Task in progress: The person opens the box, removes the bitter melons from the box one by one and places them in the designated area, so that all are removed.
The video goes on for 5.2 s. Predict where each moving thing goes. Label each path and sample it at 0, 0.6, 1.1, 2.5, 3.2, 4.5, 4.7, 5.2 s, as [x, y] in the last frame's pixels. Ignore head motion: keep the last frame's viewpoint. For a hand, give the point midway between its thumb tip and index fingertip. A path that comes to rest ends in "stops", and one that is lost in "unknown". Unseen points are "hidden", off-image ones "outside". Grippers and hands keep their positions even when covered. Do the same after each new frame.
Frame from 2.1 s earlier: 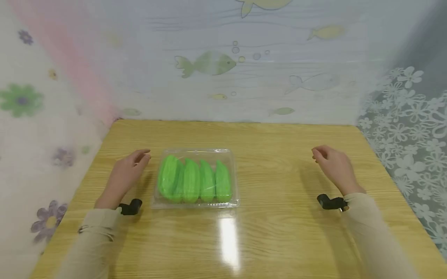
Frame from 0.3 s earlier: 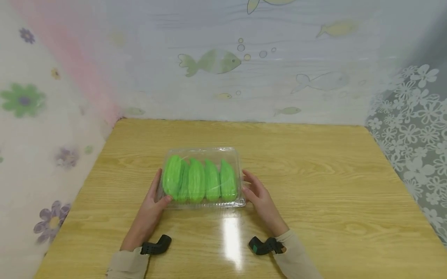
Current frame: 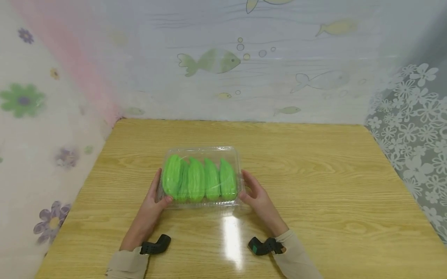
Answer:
right hand: [239, 181] [237, 184] [234, 181] [235, 187] [235, 188] [238, 187] [238, 177] [231, 173]

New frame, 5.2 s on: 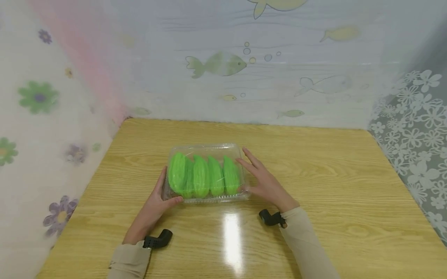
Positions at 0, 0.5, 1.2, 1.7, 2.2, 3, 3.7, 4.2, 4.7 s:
left hand: [171, 181] [169, 183] [170, 185] [169, 182] [168, 179] [167, 178] [162, 176] stops

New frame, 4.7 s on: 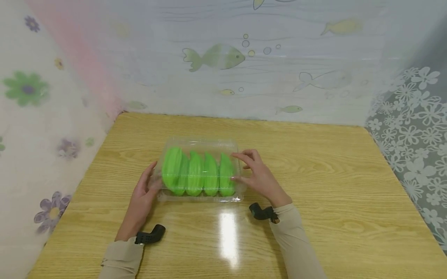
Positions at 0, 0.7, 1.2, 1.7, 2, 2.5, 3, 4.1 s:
clear plastic clamshell box: [199, 170] [199, 179] [198, 182] [198, 179] [197, 175] [197, 170] stops
left hand: [158, 171] [158, 184] [155, 186] [158, 181] stops
right hand: [229, 167] [235, 169] [234, 168] [236, 153] [237, 154] [237, 148] [236, 150] [235, 153]

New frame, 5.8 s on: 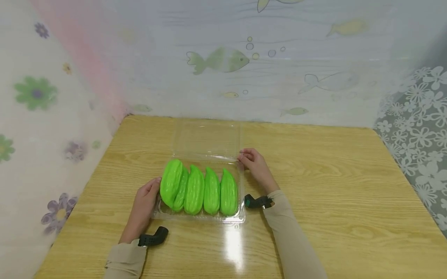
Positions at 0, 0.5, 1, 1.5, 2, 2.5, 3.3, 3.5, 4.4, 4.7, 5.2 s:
clear plastic clamshell box: [203, 171] [203, 172] [203, 172] [202, 171] [203, 175] [203, 178] stops
left hand: [160, 180] [161, 181] [161, 181] [161, 182] [161, 185] [159, 193] [159, 196] stops
right hand: [238, 154] [237, 154] [238, 154] [245, 154] [248, 152] [239, 157] [213, 175] [208, 179] [195, 190] [193, 193] [190, 192]

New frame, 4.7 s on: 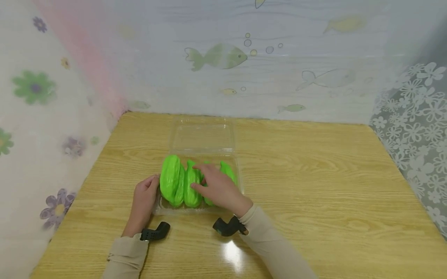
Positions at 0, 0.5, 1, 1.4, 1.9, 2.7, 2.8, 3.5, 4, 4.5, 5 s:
green bitter melon: [170, 177] [170, 177] [170, 177] [170, 177] [173, 176] [176, 172] [176, 172] [176, 165] [179, 165] [190, 166] [197, 167]
right hand: [190, 176] [188, 175] [181, 171] [175, 171] [169, 170] [171, 170] [173, 167] [173, 157] [175, 159] [185, 160] [198, 160]

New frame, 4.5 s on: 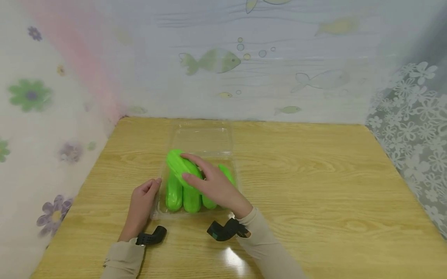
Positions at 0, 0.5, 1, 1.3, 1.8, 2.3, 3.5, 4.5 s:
green bitter melon: [184, 169] [192, 170] [209, 164] [219, 160] [231, 160] [242, 157] [258, 154] [272, 157]
right hand: [180, 163] [193, 163] [210, 155] [217, 148] [229, 145] [241, 143] [258, 143] [274, 147]

